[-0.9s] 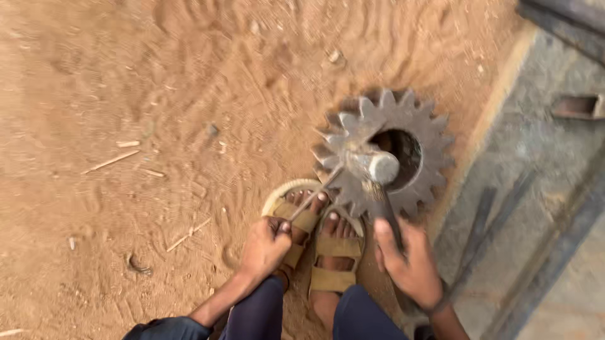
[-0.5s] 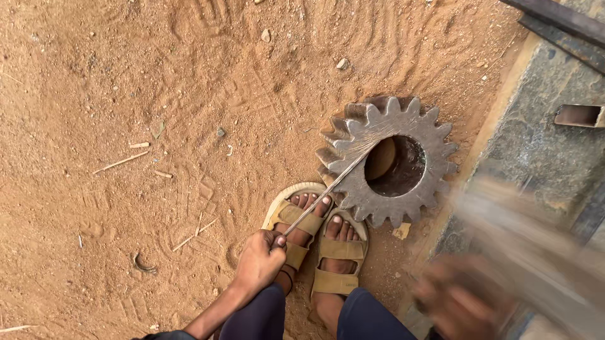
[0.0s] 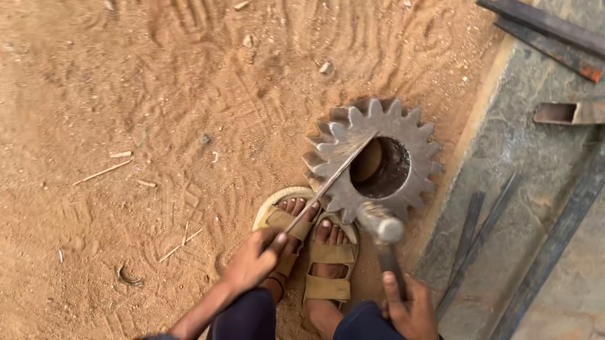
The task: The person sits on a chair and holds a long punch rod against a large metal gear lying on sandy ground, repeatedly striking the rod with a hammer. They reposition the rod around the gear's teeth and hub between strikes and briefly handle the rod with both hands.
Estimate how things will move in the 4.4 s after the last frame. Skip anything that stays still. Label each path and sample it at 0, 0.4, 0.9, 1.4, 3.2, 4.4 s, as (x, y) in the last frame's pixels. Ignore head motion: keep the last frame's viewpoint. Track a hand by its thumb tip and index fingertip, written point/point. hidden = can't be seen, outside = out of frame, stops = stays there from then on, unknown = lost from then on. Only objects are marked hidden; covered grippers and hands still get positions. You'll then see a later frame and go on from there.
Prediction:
long thin metal punch rod: (324, 188) (367, 182) (401, 195) (370, 183) (323, 181) (315, 192)
steel-headed hammer with dark handle: (387, 248) (396, 243) (388, 246) (388, 245) (410, 205) (375, 196)
left hand: (285, 237)/(286, 245) (351, 224)/(362, 242) (406, 222)/(418, 247) (367, 225)/(358, 246) (269, 233)/(270, 239) (261, 248)/(264, 259)
right hand: (388, 272)/(382, 284) (392, 269)/(384, 287) (380, 273)/(369, 280) (381, 268)/(370, 286) (389, 241)/(392, 244) (381, 231)/(385, 239)

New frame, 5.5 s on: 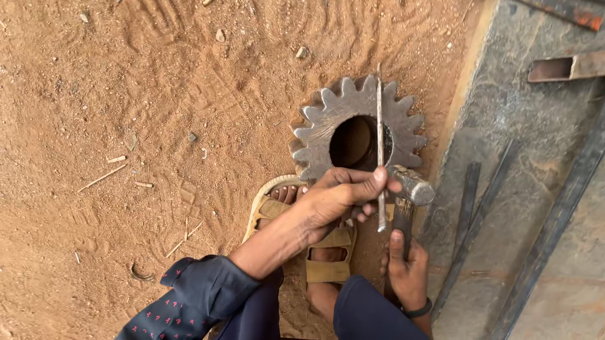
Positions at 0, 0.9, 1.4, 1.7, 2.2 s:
long thin metal punch rod: (381, 151) (395, 161) (396, 165) (396, 171) (395, 174)
steel-headed hammer with dark handle: (405, 208) (398, 222) (398, 222) (399, 218) (400, 217)
left hand: (383, 174)/(395, 195) (399, 175)/(421, 196) (397, 184)/(402, 209) (394, 187)/(397, 213) (396, 195)/(407, 215)
right hand: (396, 234)/(388, 251) (386, 238)/(377, 250) (385, 240)/(377, 243) stops

